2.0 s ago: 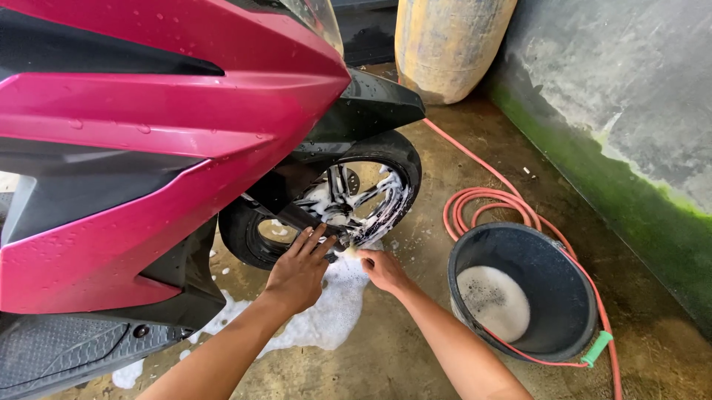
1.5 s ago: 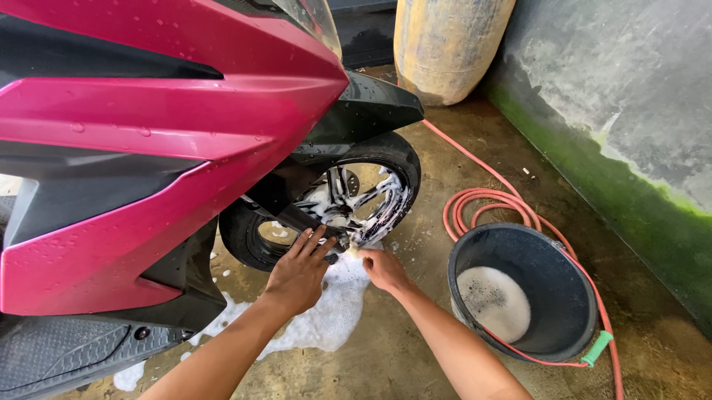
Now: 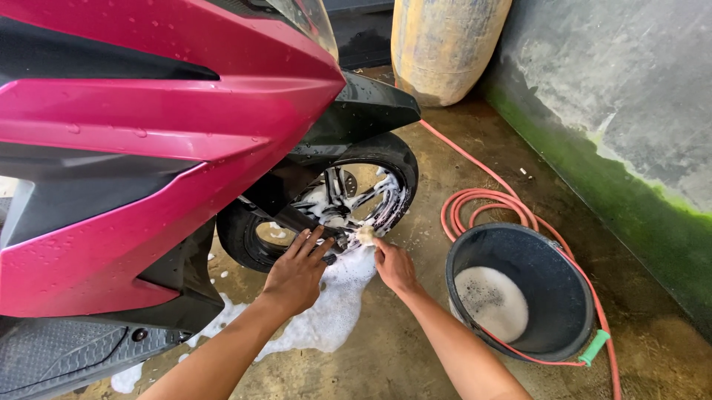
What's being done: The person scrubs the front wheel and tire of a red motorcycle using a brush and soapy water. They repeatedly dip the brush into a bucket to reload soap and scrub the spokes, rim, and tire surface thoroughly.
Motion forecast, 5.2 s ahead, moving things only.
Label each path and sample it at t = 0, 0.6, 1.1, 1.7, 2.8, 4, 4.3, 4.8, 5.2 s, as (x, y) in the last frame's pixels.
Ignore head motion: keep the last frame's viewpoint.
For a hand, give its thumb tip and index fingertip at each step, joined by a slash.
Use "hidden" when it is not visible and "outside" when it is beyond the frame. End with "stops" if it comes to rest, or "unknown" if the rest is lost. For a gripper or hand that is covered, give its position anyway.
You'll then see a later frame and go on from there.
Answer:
right hand: (379, 251)/(371, 242) (374, 256)/(367, 248) (374, 262)/(365, 251) (369, 258)/(362, 250) (370, 262)/(362, 254) (389, 252)/(381, 236) (384, 259)/(375, 242) (379, 258)/(370, 242) (377, 262)/(368, 249)

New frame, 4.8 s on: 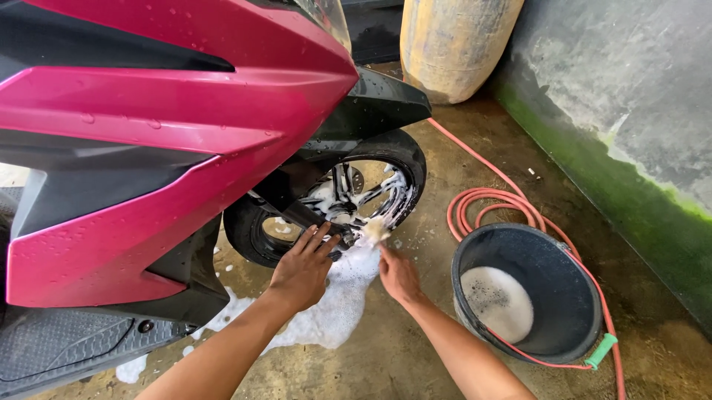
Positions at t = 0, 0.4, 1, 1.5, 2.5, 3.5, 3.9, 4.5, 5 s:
small scrub brush with pale bristles: (378, 236) (369, 242) (370, 239) (368, 241) (374, 240) (397, 213) (390, 221) (392, 208) (390, 218)
right hand: (383, 257)/(375, 241) (382, 261)/(373, 248) (376, 263)/(368, 249) (374, 262)/(366, 253) (389, 258)/(377, 252) (407, 237)/(397, 227) (402, 240)/(393, 234) (402, 234)/(393, 224) (402, 242)/(392, 233)

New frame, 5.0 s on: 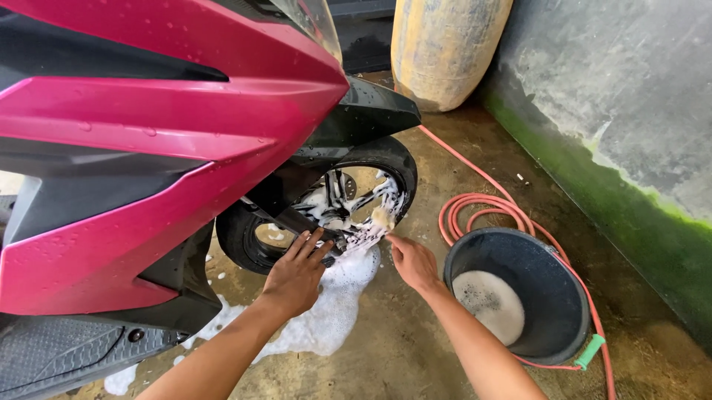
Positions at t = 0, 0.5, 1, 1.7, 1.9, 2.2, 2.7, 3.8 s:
small scrub brush with pale bristles: (384, 223) (385, 226) (398, 208) (399, 208) (395, 213) (397, 209) (393, 212) (378, 227)
right hand: (397, 248)/(386, 238) (398, 248)/(389, 244) (407, 240)/(398, 231) (408, 237)/(399, 231) (406, 237)/(399, 231) (406, 239)/(397, 231) (402, 243)/(392, 235) (385, 252)/(377, 244)

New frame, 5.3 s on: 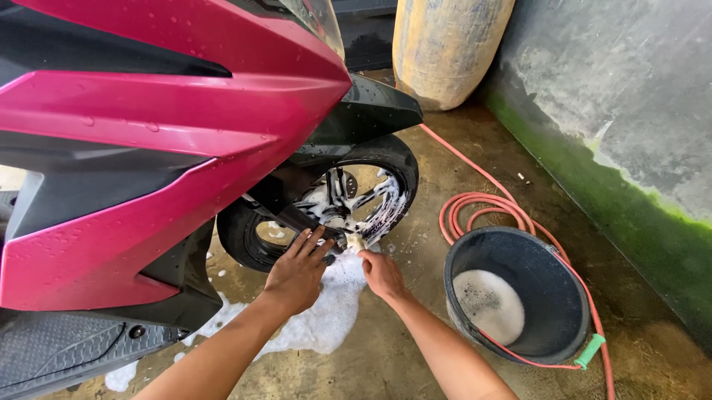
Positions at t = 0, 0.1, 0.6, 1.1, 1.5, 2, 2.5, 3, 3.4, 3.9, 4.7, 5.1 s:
small scrub brush with pale bristles: (357, 244) (348, 257) (346, 258) (350, 259) (357, 246) (350, 256) (343, 258) (349, 257) (350, 256) (354, 252) (356, 243) (355, 253)

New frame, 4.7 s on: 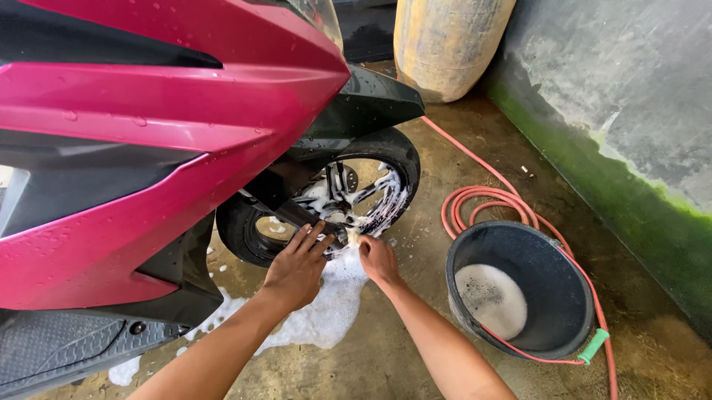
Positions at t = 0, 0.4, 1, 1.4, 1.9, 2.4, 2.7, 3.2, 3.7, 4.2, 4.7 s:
small scrub brush with pale bristles: (356, 238) (355, 248) (358, 239) (366, 231) (371, 228) (366, 231) (366, 232) (370, 232) (376, 223) (382, 221) (386, 215)
right hand: (361, 248)/(357, 245) (360, 255)/(355, 252) (364, 250)/(357, 246) (375, 246)/(368, 239) (382, 245)/(373, 236) (377, 249)/(369, 241) (378, 248)/(370, 242) (381, 243)/(375, 238) (386, 239)/(379, 233) (391, 241)/(382, 237) (396, 239)/(387, 233)

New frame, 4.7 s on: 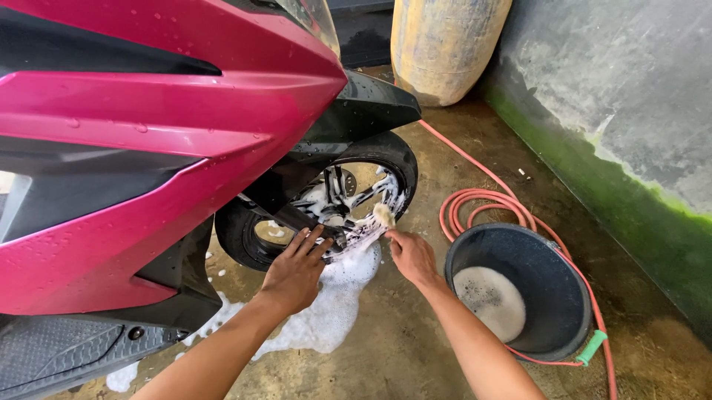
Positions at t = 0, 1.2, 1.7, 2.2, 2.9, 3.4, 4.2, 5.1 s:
small scrub brush with pale bristles: (385, 219) (394, 215) (398, 207) (402, 194) (404, 182) (393, 184) (391, 177) (440, 212)
left hand: (318, 284)/(314, 265) (317, 286)/(316, 263) (317, 285)/(314, 265) (318, 285)/(316, 264) (317, 284)/(316, 264) (318, 285)/(316, 266) (317, 286)/(316, 265) (369, 292)/(394, 255)
right hand: (395, 243)/(386, 237) (404, 233)/(396, 232) (411, 226)/(402, 222) (417, 214)/(408, 210) (418, 213)/(407, 206) (403, 214)/(392, 206) (403, 211)/(393, 205) (467, 208)/(463, 212)

